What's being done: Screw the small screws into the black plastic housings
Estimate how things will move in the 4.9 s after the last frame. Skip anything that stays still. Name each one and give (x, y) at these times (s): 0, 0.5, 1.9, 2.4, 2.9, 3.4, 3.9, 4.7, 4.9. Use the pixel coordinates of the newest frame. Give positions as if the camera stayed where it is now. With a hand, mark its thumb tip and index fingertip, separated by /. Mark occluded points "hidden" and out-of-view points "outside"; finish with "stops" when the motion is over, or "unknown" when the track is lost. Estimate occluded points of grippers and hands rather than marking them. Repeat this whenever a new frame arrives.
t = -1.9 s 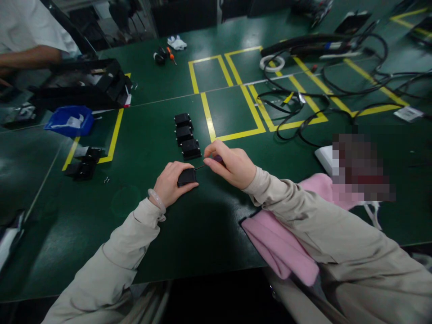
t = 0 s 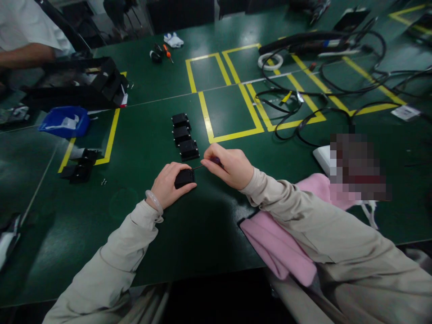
small purple-handled screwdriver: (213, 161) (185, 151) (184, 152) (184, 152) (184, 150) (185, 145) (186, 142) (167, 119) (189, 136)
small silver screw: hidden hidden hidden hidden hidden hidden (185, 161) (115, 179) (115, 179)
left hand: (195, 182)/(190, 170) (191, 177)/(189, 170) (190, 171)/(190, 170) (189, 172)/(190, 169) (190, 172)/(189, 170) (193, 172)/(192, 163) (185, 166)/(187, 166) (113, 181)/(114, 179) (132, 176)/(131, 165)
right hand: (201, 161)/(204, 162) (172, 153)/(177, 146) (183, 153)/(174, 146) (183, 152)/(174, 146) (182, 151)/(174, 146) (182, 146)/(174, 140) (181, 143)/(174, 138) (174, 118)/(168, 125) (193, 140)/(183, 137)

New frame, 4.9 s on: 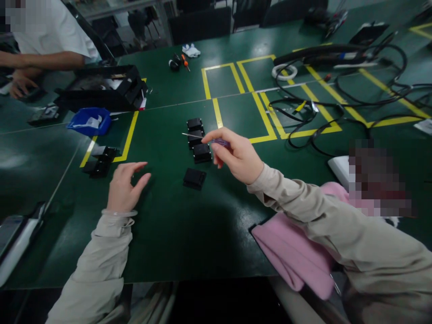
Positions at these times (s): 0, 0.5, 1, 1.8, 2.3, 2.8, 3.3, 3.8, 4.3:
small purple-handled screwdriver: (208, 140) (209, 150) (198, 154) (213, 144) (219, 135) (218, 136) (217, 140) (208, 147) (199, 159)
black plastic housing: (194, 178) (191, 178) (198, 178) (210, 163) (220, 151) (219, 150) (217, 152) (208, 163) (202, 182)
flat black housing base: hidden hidden hidden (193, 179) (194, 180) (194, 187) (192, 191) hidden hidden
left hand: (148, 175)/(147, 164) (189, 181)/(189, 170) (198, 184)/(193, 172) (198, 187)/(193, 165) (193, 184)/(190, 172) (195, 191)/(194, 180) (193, 197)/(196, 182) unknown
right hand: (212, 144)/(201, 140) (212, 166)/(204, 165) (202, 187)/(195, 167) (208, 172)/(204, 157) (211, 166)/(216, 146) (211, 167)/(217, 150) (207, 170)/(216, 153) (203, 178)/(206, 160) (202, 189)/(198, 173)

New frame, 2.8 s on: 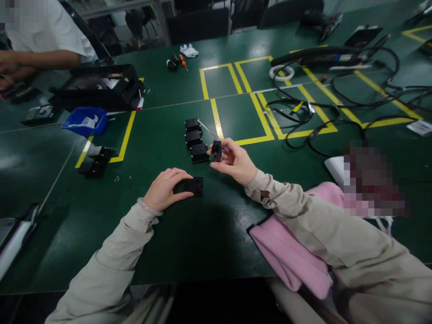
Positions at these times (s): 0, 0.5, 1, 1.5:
small purple-handled screwdriver: (215, 137) (214, 140) (206, 148) (197, 160)
black plastic housing: (217, 151) (214, 152) (206, 164) (199, 183)
right hand: (208, 167)/(215, 150) (205, 171)/(214, 154) (201, 179)/(203, 160) (200, 190)/(196, 173)

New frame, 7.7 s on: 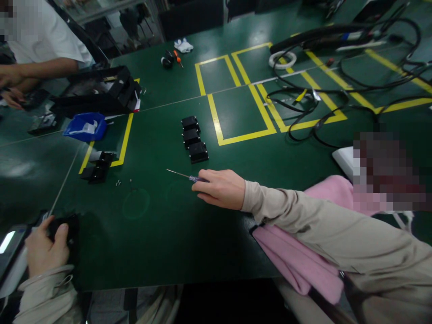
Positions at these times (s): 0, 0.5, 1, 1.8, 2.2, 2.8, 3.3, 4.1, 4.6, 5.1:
small purple-handled screwdriver: (191, 178) (192, 166) (218, 126) (224, 138) (220, 145) (219, 165) (218, 168) (215, 167) (213, 160) (208, 155)
black plastic housing: (198, 152) (198, 152) (198, 152) (195, 154) (195, 181) (198, 184) (200, 183) (202, 182) (202, 176) (202, 176)
right hand: (197, 194)/(194, 190) (200, 181)/(193, 179) (221, 145)/(213, 139) (221, 142)/(215, 140) (215, 147)/(209, 143) (206, 167)/(212, 170) (205, 172)/(211, 174) (205, 166)/(207, 166) (203, 159)/(209, 160) (196, 152)/(202, 155)

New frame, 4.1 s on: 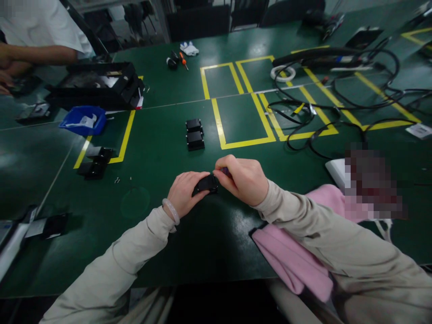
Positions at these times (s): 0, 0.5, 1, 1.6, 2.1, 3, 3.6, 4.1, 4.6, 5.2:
small purple-handled screwdriver: (223, 171) (222, 164) (217, 159) (219, 160) (219, 158) stops
black plastic housing: (207, 184) (207, 178) (206, 178) (203, 177) stops
left hand: (209, 189)/(209, 175) (208, 182)/(207, 170) (208, 182)/(206, 171) (206, 180)/(204, 169) (206, 179)/(205, 166) stops
right hand: (215, 169)/(215, 169) (214, 163)/(216, 163) (207, 155)/(209, 158) (212, 159)/(211, 160) (217, 158)/(208, 154) (217, 154)/(208, 150) stops

